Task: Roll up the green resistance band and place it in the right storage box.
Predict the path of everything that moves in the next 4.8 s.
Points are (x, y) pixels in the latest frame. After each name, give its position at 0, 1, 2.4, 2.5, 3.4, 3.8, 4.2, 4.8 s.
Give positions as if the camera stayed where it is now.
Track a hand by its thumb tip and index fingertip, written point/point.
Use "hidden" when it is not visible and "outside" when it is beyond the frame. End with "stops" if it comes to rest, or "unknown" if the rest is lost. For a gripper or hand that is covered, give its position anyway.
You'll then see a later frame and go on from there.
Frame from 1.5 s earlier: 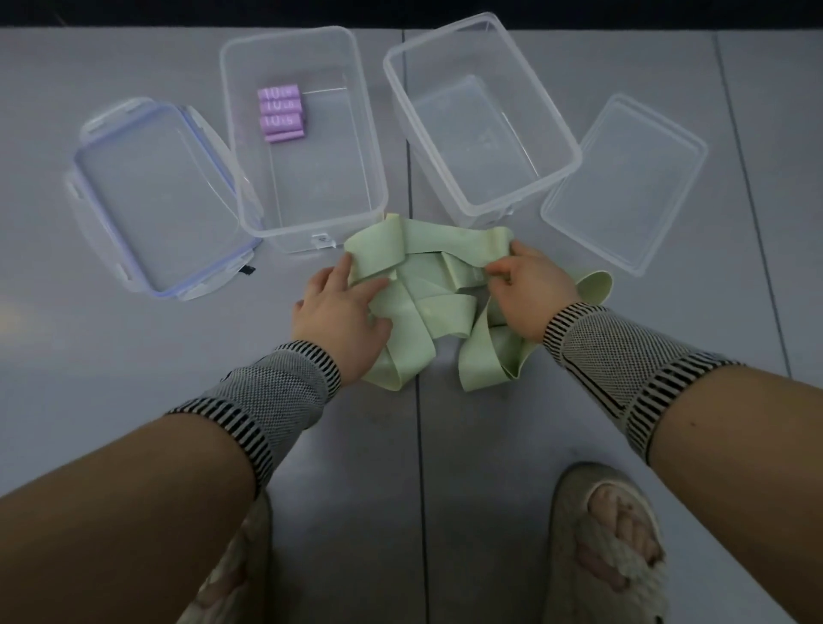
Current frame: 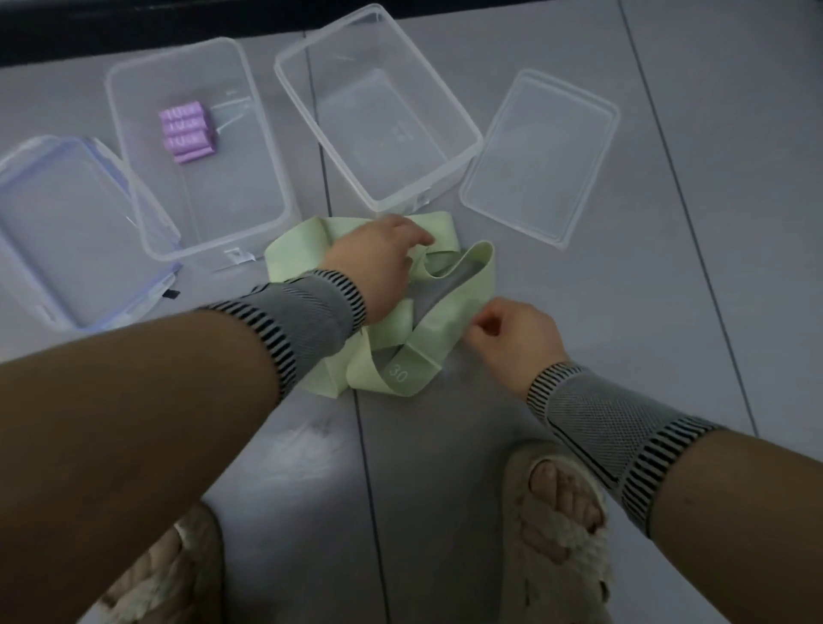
green resistance band: (431, 324) (413, 268) hidden hidden hidden hidden hidden hidden
left hand: (401, 250)/(431, 226) (276, 269)/(288, 288) outside unknown
right hand: (465, 324)/(471, 325) (534, 258)/(535, 265) outside/(399, 19) unknown

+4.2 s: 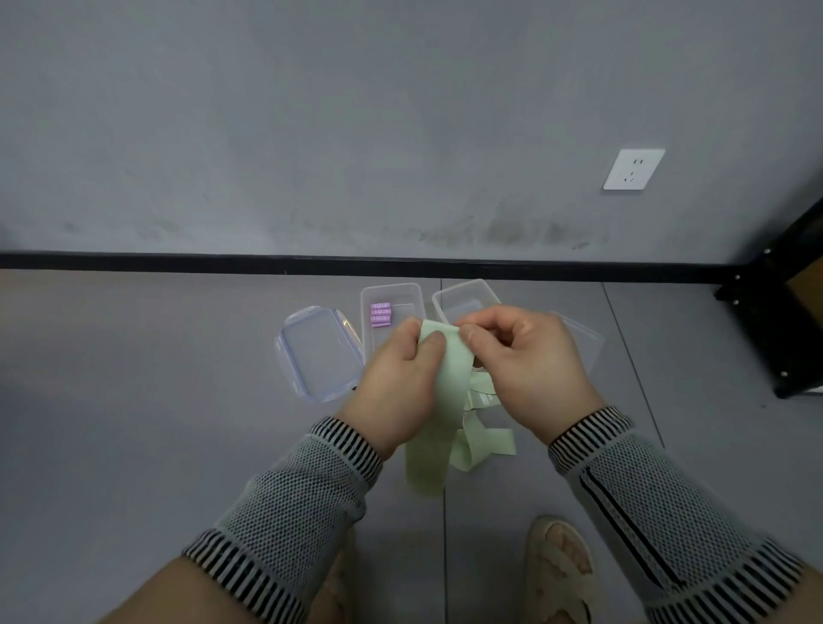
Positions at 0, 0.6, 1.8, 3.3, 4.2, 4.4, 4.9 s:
green resistance band: (444, 389) (438, 376) (432, 380) (434, 372) (447, 364) (448, 361) (446, 374)
left hand: (436, 330)/(438, 350) (440, 328)/(441, 352) (436, 335)/(448, 347) (431, 312)/(442, 339) (430, 317)/(442, 332) (433, 326)/(449, 328) (442, 332)/(452, 325)
right hand: (462, 325)/(452, 330) (452, 328)/(450, 332) (451, 333)/(439, 325) (477, 293)/(454, 310) (450, 323)/(448, 322) (453, 327)/(452, 319) (446, 332)/(449, 322)

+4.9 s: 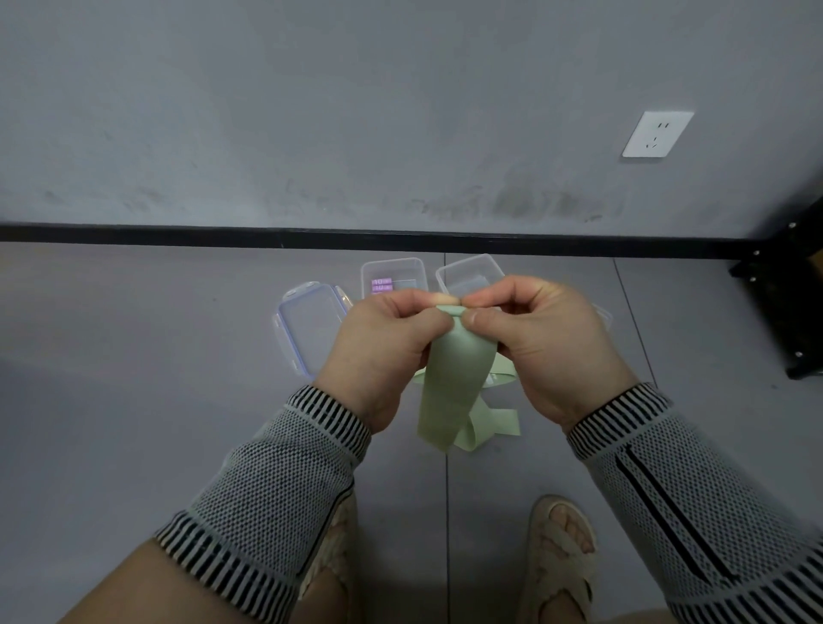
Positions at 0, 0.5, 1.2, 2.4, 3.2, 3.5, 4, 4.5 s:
green resistance band: (457, 365) (444, 361) (452, 353) (441, 360) (446, 355) (448, 349) (459, 351) (437, 359)
left hand: (452, 319)/(464, 310) (444, 305)/(451, 300) (444, 312)/(452, 297) (445, 318)/(445, 302) (445, 305)/(452, 308) (442, 312)/(446, 298) (449, 308)/(450, 306) (441, 323)/(452, 315)
right hand: (457, 318)/(461, 309) (465, 315)/(462, 290) (462, 318)/(461, 305) (457, 305)/(452, 308) (458, 318)/(464, 300) (464, 303)/(462, 290) (468, 306)/(469, 295) (459, 340)/(458, 337)

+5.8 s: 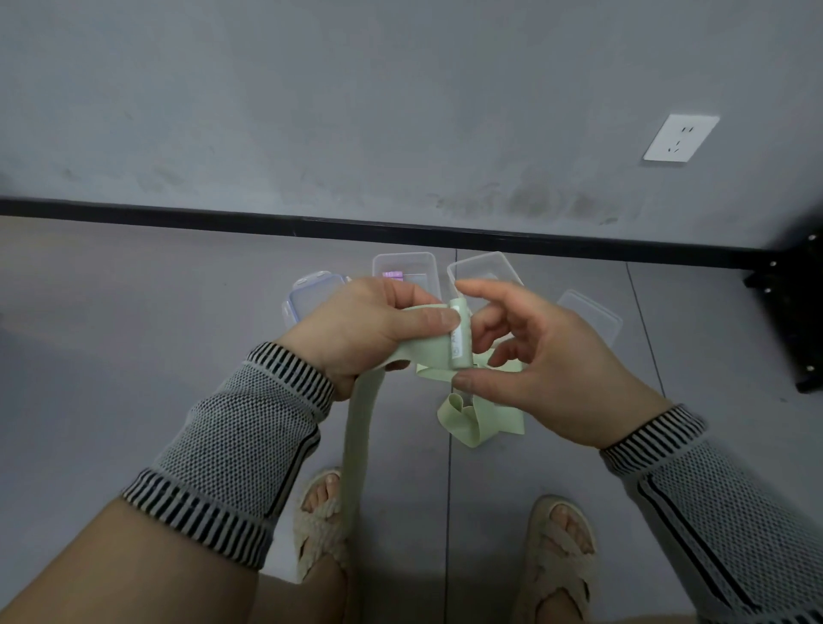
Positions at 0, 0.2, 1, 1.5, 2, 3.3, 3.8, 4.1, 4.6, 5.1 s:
green resistance band: (433, 342) (443, 349) (446, 343) (456, 343) (463, 343) (463, 336) (471, 334) (469, 334) (462, 330) (458, 324)
left hand: (460, 319)/(455, 327) (470, 329)/(464, 337) (468, 315)/(467, 330) (471, 311)/(444, 333) (482, 314)/(458, 329) (481, 311)/(472, 303) (471, 312)/(469, 297) (477, 313)/(474, 299) (477, 307)/(473, 297) (464, 298)/(467, 292)
right hand: (450, 383)/(447, 283) (456, 382)/(448, 313) (450, 376)/(452, 295) (479, 382)/(467, 306) (461, 373)/(456, 301) (479, 336)/(464, 277) (491, 341)/(477, 288) (473, 341)/(473, 293) (454, 340)/(469, 290) (467, 358)/(455, 267)

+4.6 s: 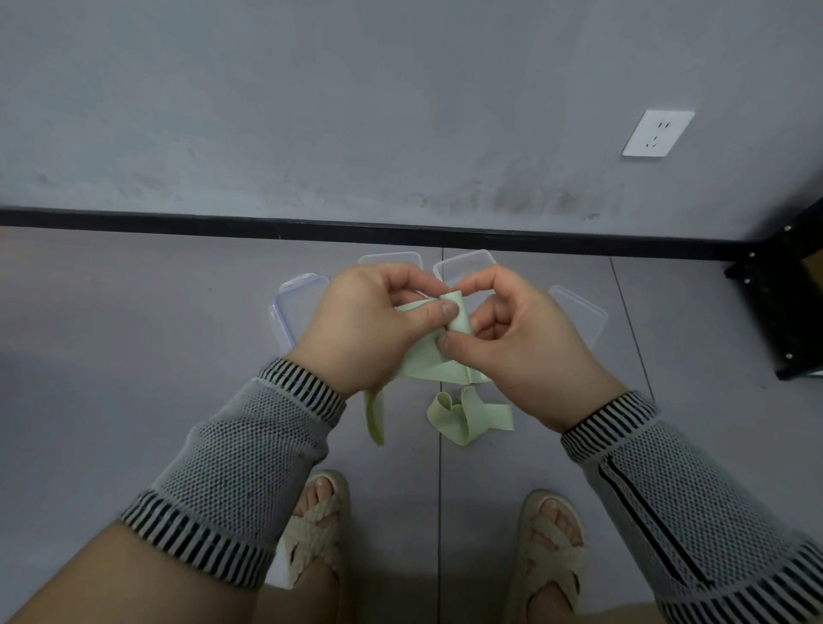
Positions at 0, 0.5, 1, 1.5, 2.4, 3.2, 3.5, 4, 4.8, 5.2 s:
left hand: (453, 306)/(448, 297) (436, 298)/(441, 292) (437, 308)/(422, 325) (458, 307)/(432, 311) (450, 304)/(449, 294) (442, 303)/(446, 298) (444, 304)/(449, 302) (458, 298)/(454, 295) (444, 284)/(450, 297) (450, 291)/(448, 303)
right hand: (430, 340)/(445, 290) (439, 358)/(428, 267) (450, 367)/(449, 290) (443, 357)/(427, 306) (461, 319)/(443, 278) (467, 318)/(451, 289) (464, 327)/(453, 291) (444, 329)/(450, 291) (449, 333)/(444, 259) (474, 350)/(445, 284)

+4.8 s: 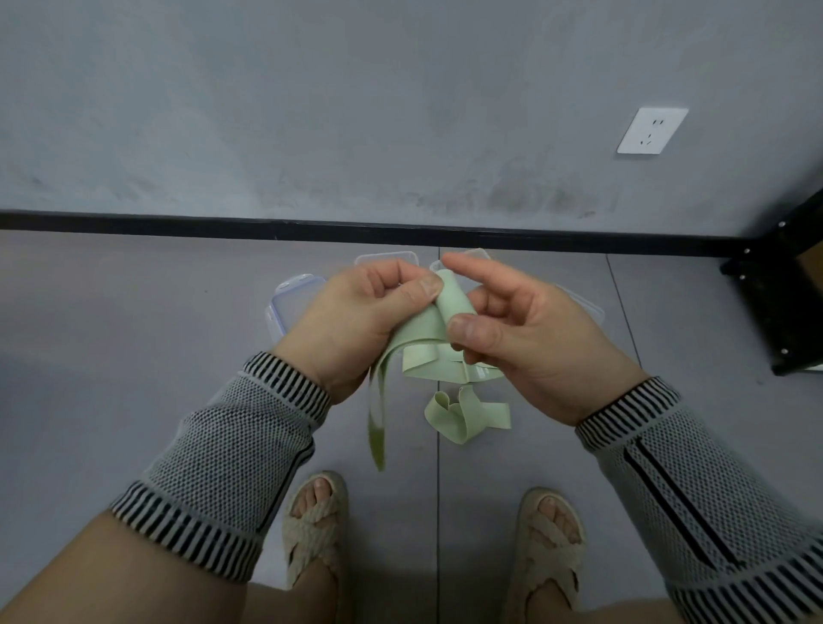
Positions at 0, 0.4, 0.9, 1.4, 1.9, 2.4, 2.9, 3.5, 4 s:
green resistance band: (435, 316) (440, 326) (432, 340) (434, 339) (464, 294) (510, 280) (466, 300) (453, 305) (447, 313)
left hand: (437, 284)/(443, 297) (443, 291)/(441, 303) (435, 295)/(429, 312) (446, 307)/(435, 316) (405, 291)/(404, 321) (404, 285)/(404, 280) (442, 283)/(426, 325) (405, 311)/(393, 308) (416, 293)/(450, 268)
right hand: (442, 334)/(437, 258) (465, 351)/(437, 284) (435, 379)/(429, 307) (426, 364)/(422, 295) (510, 282)/(497, 274) (526, 268)/(499, 256) (511, 279)/(484, 262) (512, 283)/(497, 264) (457, 309)/(427, 287)

